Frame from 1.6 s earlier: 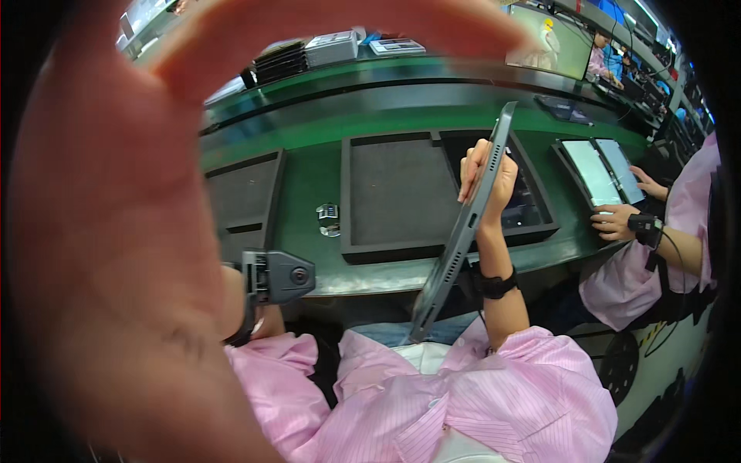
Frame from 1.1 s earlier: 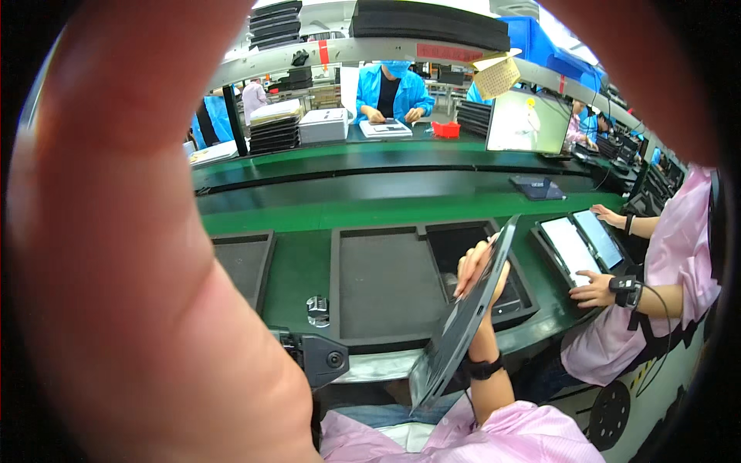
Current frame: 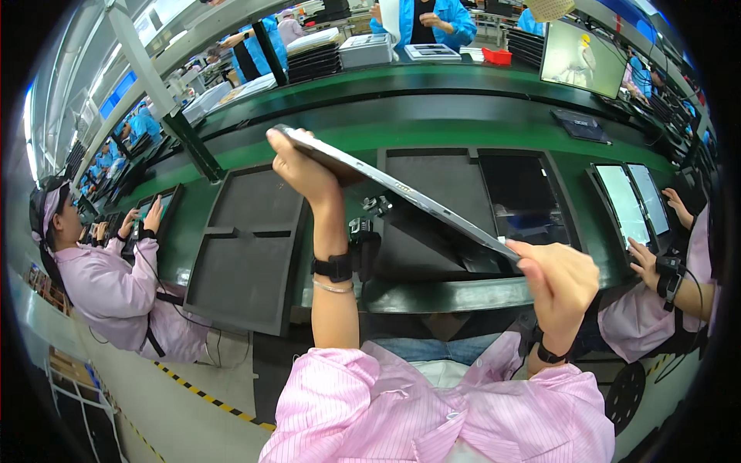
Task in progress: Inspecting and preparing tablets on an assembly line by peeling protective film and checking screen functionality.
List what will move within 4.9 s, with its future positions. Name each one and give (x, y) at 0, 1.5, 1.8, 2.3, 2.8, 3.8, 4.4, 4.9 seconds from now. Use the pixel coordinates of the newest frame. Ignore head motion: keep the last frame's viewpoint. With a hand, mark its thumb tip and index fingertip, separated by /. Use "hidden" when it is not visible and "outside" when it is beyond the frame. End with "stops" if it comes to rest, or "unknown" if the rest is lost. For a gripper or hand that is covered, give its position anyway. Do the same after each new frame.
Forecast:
grey tablet with loose protective film: (399, 203) (366, 273) (351, 264) (342, 260) (360, 236) (348, 246) (343, 244) (458, 181)
left hand: (266, 134)/(299, 157) (292, 157)/(308, 139) (281, 143)/(288, 133) (270, 121)/(294, 134) (244, 150)/(271, 155) (269, 184)/(279, 178) (278, 190)/(286, 185) (349, 168)/(368, 159)
right hand: (518, 257)/(519, 242) (463, 116)/(464, 141) (443, 111)/(446, 138) (452, 103)/(451, 126) (515, 267)/(480, 251) (483, 257)/(486, 236) (476, 260)/(474, 246) (490, 218)/(493, 204)

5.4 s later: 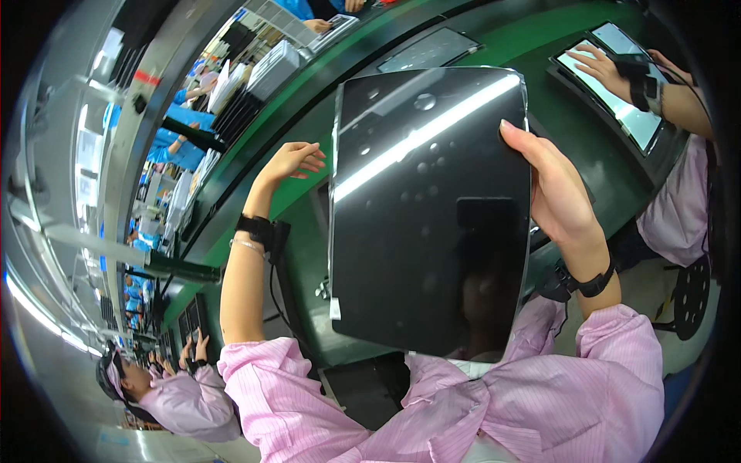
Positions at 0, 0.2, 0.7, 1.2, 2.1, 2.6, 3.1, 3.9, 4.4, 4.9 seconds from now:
grey tablet with loose protective film: (430, 208) (439, 183) (448, 173) (455, 172) (486, 175) (445, 211) (391, 299) (522, 370) (523, 338) (496, 342)
tablet with lit white screen: (428, 51) (428, 51) (413, 63) (369, 56) (261, 278) (245, 292) stops
left hand: (316, 144)/(320, 157) (336, 118)/(335, 123) (383, 79)/(375, 92) (343, 55)/(335, 60) (229, 293)/(226, 290) (275, 372)/(282, 342) (327, 347)/(342, 304) (378, 345)/(401, 367) (326, 345)/(354, 362) (269, 299)/(306, 319)
right hand: (510, 124)/(493, 146) (505, 95)/(490, 116) (501, 106)/(483, 121) (515, 102)/(502, 103) (505, 108)/(494, 118) (499, 123)/(482, 131) (495, 223)/(473, 231) (466, 209)/(471, 299) (480, 181)/(494, 280) (467, 155)/(492, 264)

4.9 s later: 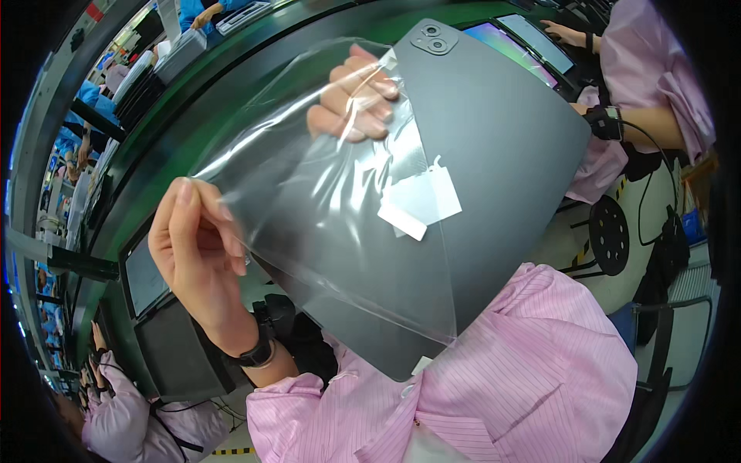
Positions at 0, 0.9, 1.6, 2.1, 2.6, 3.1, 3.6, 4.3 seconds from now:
grey tablet with loose protective film: (428, 197) (447, 213) (356, 219) (272, 229) (277, 231) (281, 238) (276, 238) (287, 243)
left hand: (175, 185)/(213, 213) (147, 227)/(192, 258) (309, 319)/(310, 303) (297, 328)/(293, 317) (291, 333)/(290, 326) (292, 341)/(288, 320) (302, 336)/(299, 327) (287, 334)/(290, 319)
right hand: (376, 45)/(405, 123) (365, 37)/(400, 108) (229, 174)/(248, 203) (317, 162)/(301, 99) (305, 150)/(304, 111) (325, 113)/(312, 122) (305, 155)/(305, 131) (344, 127)/(312, 129)

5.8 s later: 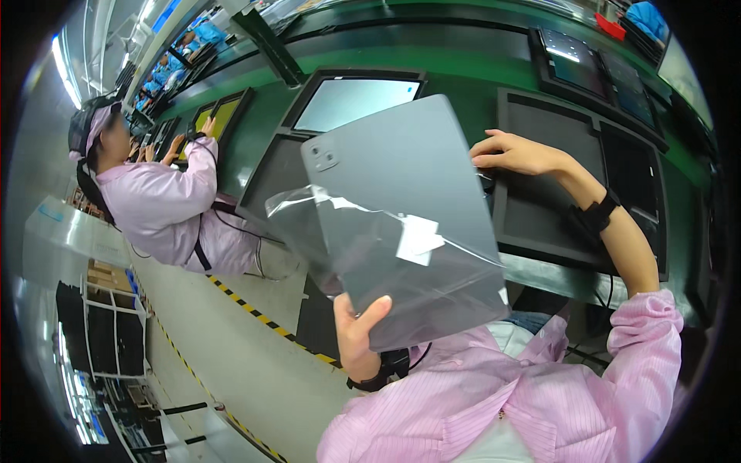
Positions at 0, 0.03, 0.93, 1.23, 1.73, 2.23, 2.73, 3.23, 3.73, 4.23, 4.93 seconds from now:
grey tablet with loose protective film: (405, 226) (413, 227) (457, 225) (475, 221) (567, 219) (605, 214) (588, 240) (574, 222) (578, 186) (605, 233) (615, 244)
left hand: (385, 299)/(382, 284) (389, 301)/(387, 288) (408, 312)/(411, 301) (420, 305)/(425, 291) (485, 308)/(474, 231) (529, 337)/(538, 279) (539, 323)/(552, 195) (511, 307)/(531, 255) (459, 306)/(498, 270) (478, 323)/(527, 300) (559, 222)/(549, 157)
right hand: (477, 162)/(467, 168) (477, 162)/(468, 167) (482, 147)/(472, 136) (565, 99)/(522, 128) (621, 214)/(612, 192) (645, 240)/(648, 218) (597, 273)/(604, 276) (598, 289)/(587, 276) (698, 306)/(696, 231) (652, 238)/(644, 225) (607, 284)/(626, 249)

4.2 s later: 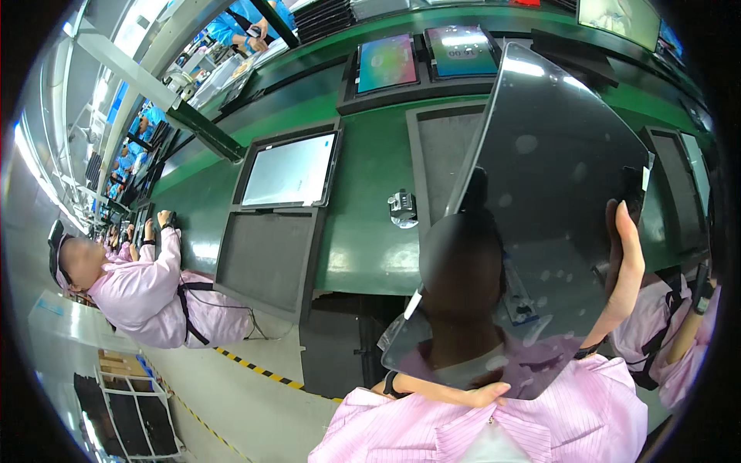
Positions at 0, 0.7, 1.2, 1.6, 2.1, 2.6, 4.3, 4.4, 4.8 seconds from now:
grey tablet with loose protective film: (533, 231) (532, 251) (549, 237) (522, 215) (528, 210) (529, 209) (503, 188) (498, 190) (455, 178)
left hand: (402, 359)/(457, 324) (436, 257)/(416, 192) (449, 236)/(442, 213) (457, 285)/(456, 186) (486, 265)/(486, 197) (496, 287)/(483, 208) (401, 240)/(409, 193) (395, 237)/(404, 195) (438, 241)/(442, 216)
right hand: (602, 210)/(591, 197) (547, 285)/(558, 243) (563, 265)/(573, 227) (569, 158)/(556, 150) (561, 165)/(548, 161) (555, 170)/(542, 166) (535, 134)/(524, 140) (528, 134)/(518, 140) (506, 117)/(514, 107)

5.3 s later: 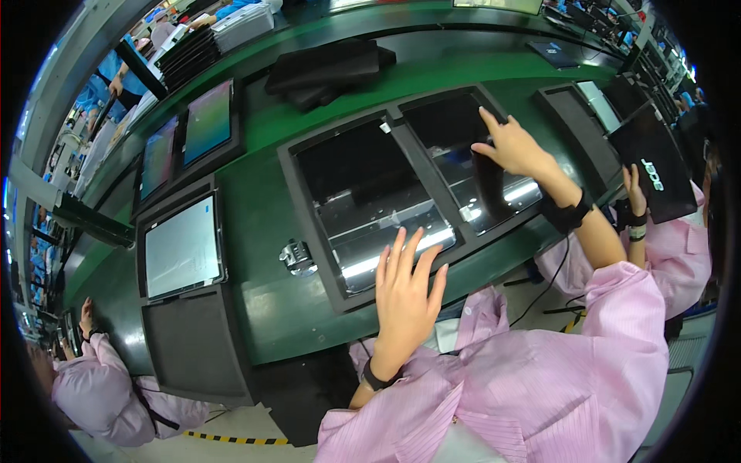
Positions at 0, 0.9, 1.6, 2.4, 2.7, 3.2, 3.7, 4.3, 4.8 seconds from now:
dark tablet wrapped in film: (475, 160) (482, 188) (433, 183) (467, 239) (465, 243) (450, 251) (448, 239) stops
left hand: (441, 267)/(437, 248) (438, 311)/(459, 316) (411, 296)/(399, 275) (404, 402)/(411, 366) (414, 394)/(417, 348) (427, 424)/(436, 305) (409, 354)/(426, 296) (449, 372)/(425, 292) (449, 360)/(420, 285)
right hand: (481, 143)/(491, 110) (543, 221)/(525, 232) (494, 153)/(458, 138) (537, 195)/(518, 180) (529, 196)/(509, 187) (496, 164)/(478, 155) (488, 158)/(468, 153) (470, 166)/(454, 171) (465, 166)/(441, 179)

